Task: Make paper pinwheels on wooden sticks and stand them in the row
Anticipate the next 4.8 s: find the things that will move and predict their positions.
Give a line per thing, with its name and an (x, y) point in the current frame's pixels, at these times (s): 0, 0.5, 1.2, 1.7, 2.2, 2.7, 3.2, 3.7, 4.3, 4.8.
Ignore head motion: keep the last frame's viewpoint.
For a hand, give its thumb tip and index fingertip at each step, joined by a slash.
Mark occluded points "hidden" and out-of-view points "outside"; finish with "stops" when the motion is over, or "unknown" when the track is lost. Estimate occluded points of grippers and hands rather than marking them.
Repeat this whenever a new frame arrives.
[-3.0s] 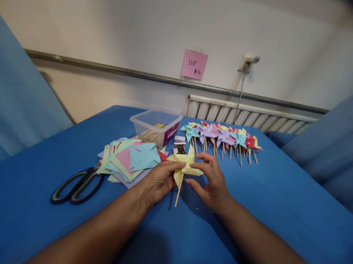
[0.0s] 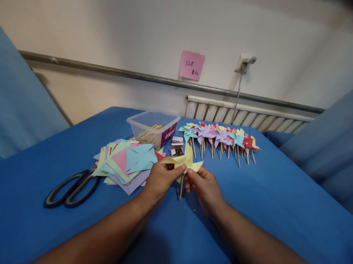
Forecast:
yellow paper pinwheel on a wooden stick: (184, 166) (183, 167) (184, 167) (182, 166) (179, 162) (181, 159) (181, 159) (180, 154) (185, 149) (254, 139)
left hand: (189, 167)/(186, 163) (189, 167)/(186, 163) (188, 167)/(187, 165) (185, 163)/(189, 165) (182, 160)/(182, 162) (177, 155)/(181, 161) (182, 158)/(183, 155) (179, 157)/(178, 154) (180, 155)/(179, 153) (185, 162)/(185, 161)
right hand: (188, 169)/(186, 173) (189, 167)/(186, 179) (188, 168)/(187, 180) (189, 169)/(187, 178) (176, 182)/(180, 187) (177, 180)/(181, 184) (177, 179)/(179, 184) (173, 179)/(179, 178) (178, 172)/(184, 174) (245, 154)/(245, 158)

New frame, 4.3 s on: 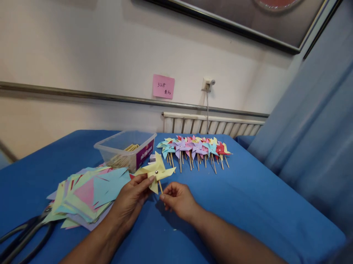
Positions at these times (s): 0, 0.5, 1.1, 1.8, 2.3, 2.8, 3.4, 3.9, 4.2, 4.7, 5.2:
yellow paper pinwheel on a wooden stick: (157, 173) (223, 149) (226, 151) (226, 152) (226, 152) (226, 153) (225, 157) stops
light blue slit paper square: (110, 185) (110, 185) (110, 185) (110, 185) (110, 185) (110, 185) (110, 185) (117, 188) (119, 188) (118, 190) (143, 188)
left hand: (157, 178)/(156, 175) (163, 183)/(164, 182) (165, 185)/(164, 183) (166, 187)/(166, 186) (167, 188)/(166, 187) (167, 188)/(167, 188) (171, 208)/(172, 206) (124, 181)/(123, 172) (123, 188)/(119, 170) (114, 181)/(118, 172) (142, 174)/(139, 171)
right hand: (156, 195)/(164, 197) (220, 163)/(221, 167) (228, 164)/(227, 167) (229, 166)/(228, 168) (230, 167)/(228, 167) (230, 168)/(229, 167) (181, 181)/(182, 178) (157, 195)/(158, 194) (157, 200)/(155, 200) (156, 200)/(154, 201) (175, 172)/(166, 176)

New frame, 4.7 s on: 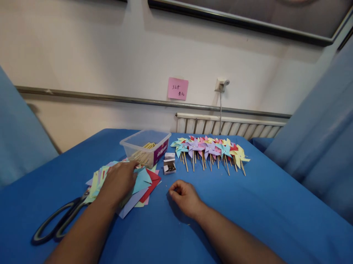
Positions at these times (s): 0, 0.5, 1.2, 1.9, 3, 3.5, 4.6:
light blue slit paper square: (140, 180) (162, 180) (172, 195) (177, 179) (175, 178) (174, 186) (167, 180)
left hand: (136, 173)/(139, 165) (160, 168)/(157, 165) (173, 178)/(170, 177) (172, 177)/(172, 180) (171, 177)/(170, 177) (175, 182)/(176, 178) (166, 175)/(169, 170)
right hand: (171, 193)/(170, 193) (189, 168)/(181, 172) (174, 188)/(173, 184) (181, 176)/(179, 176) (185, 174)/(182, 177) (180, 178)/(181, 181) (177, 189)/(173, 185)

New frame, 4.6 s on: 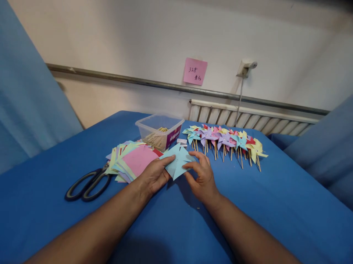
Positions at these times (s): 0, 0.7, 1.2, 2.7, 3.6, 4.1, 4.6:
light blue slit paper square: (178, 161) (178, 161) (179, 163) (181, 161) (186, 175) (185, 180) (189, 164)
left hand: (177, 157)/(179, 153) (179, 158)/(181, 155) (184, 163)/(185, 158) (187, 165)/(186, 161) (185, 176)/(186, 168) (185, 182)/(186, 173) (188, 165)/(184, 167)
right hand: (187, 172)/(184, 167) (186, 170)/(186, 171) (188, 169)/(190, 174) (191, 168)/(191, 171) (192, 163)/(191, 158) (183, 180)/(186, 168) (191, 163)/(196, 157)

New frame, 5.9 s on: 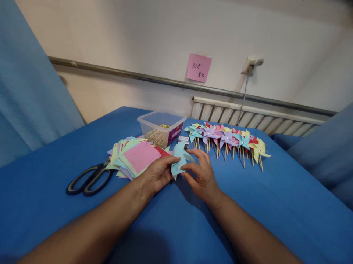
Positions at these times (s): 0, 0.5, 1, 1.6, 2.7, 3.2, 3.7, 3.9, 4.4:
light blue slit paper square: (181, 159) (180, 157) (181, 158) (183, 159) (184, 161) (184, 162) (185, 176) (185, 177) (192, 164)
left hand: (181, 159)/(184, 156) (180, 159)/(182, 155) (181, 158)/(182, 155) (185, 161)/(183, 161) (189, 164)/(179, 167) (188, 164)/(180, 167) (185, 176)/(183, 175) (184, 179)/(182, 178) (190, 163)/(189, 163)
right hand: (184, 172)/(182, 169) (186, 170)/(183, 166) (186, 169)/(183, 166) (190, 167)/(191, 172) (189, 169)/(191, 174) (189, 167)/(191, 168) (188, 172)/(189, 164) (185, 176)/(188, 167) (194, 160)/(198, 157)

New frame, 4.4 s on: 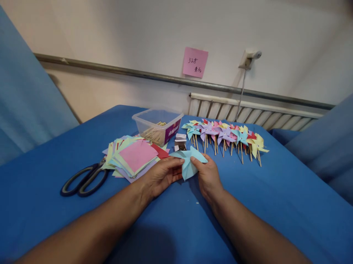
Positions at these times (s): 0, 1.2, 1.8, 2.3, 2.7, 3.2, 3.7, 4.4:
light blue slit paper square: (189, 161) (178, 160) (181, 163) (180, 164) (180, 164) (183, 173) (190, 160) (185, 163)
left hand: (186, 161)/(186, 161) (179, 159)/(180, 154) (185, 162)/(183, 159) (185, 162)/(184, 161) (185, 163)/(184, 162) (185, 173)/(186, 173) (185, 161)/(184, 162) (187, 163)/(186, 162)
right hand: (191, 157)/(195, 154) (182, 169)/(182, 169) (187, 165)/(189, 170) (187, 165)/(189, 170) (186, 165)/(189, 171) (186, 166)/(186, 157) (191, 157)/(198, 152) (188, 159)/(194, 153)

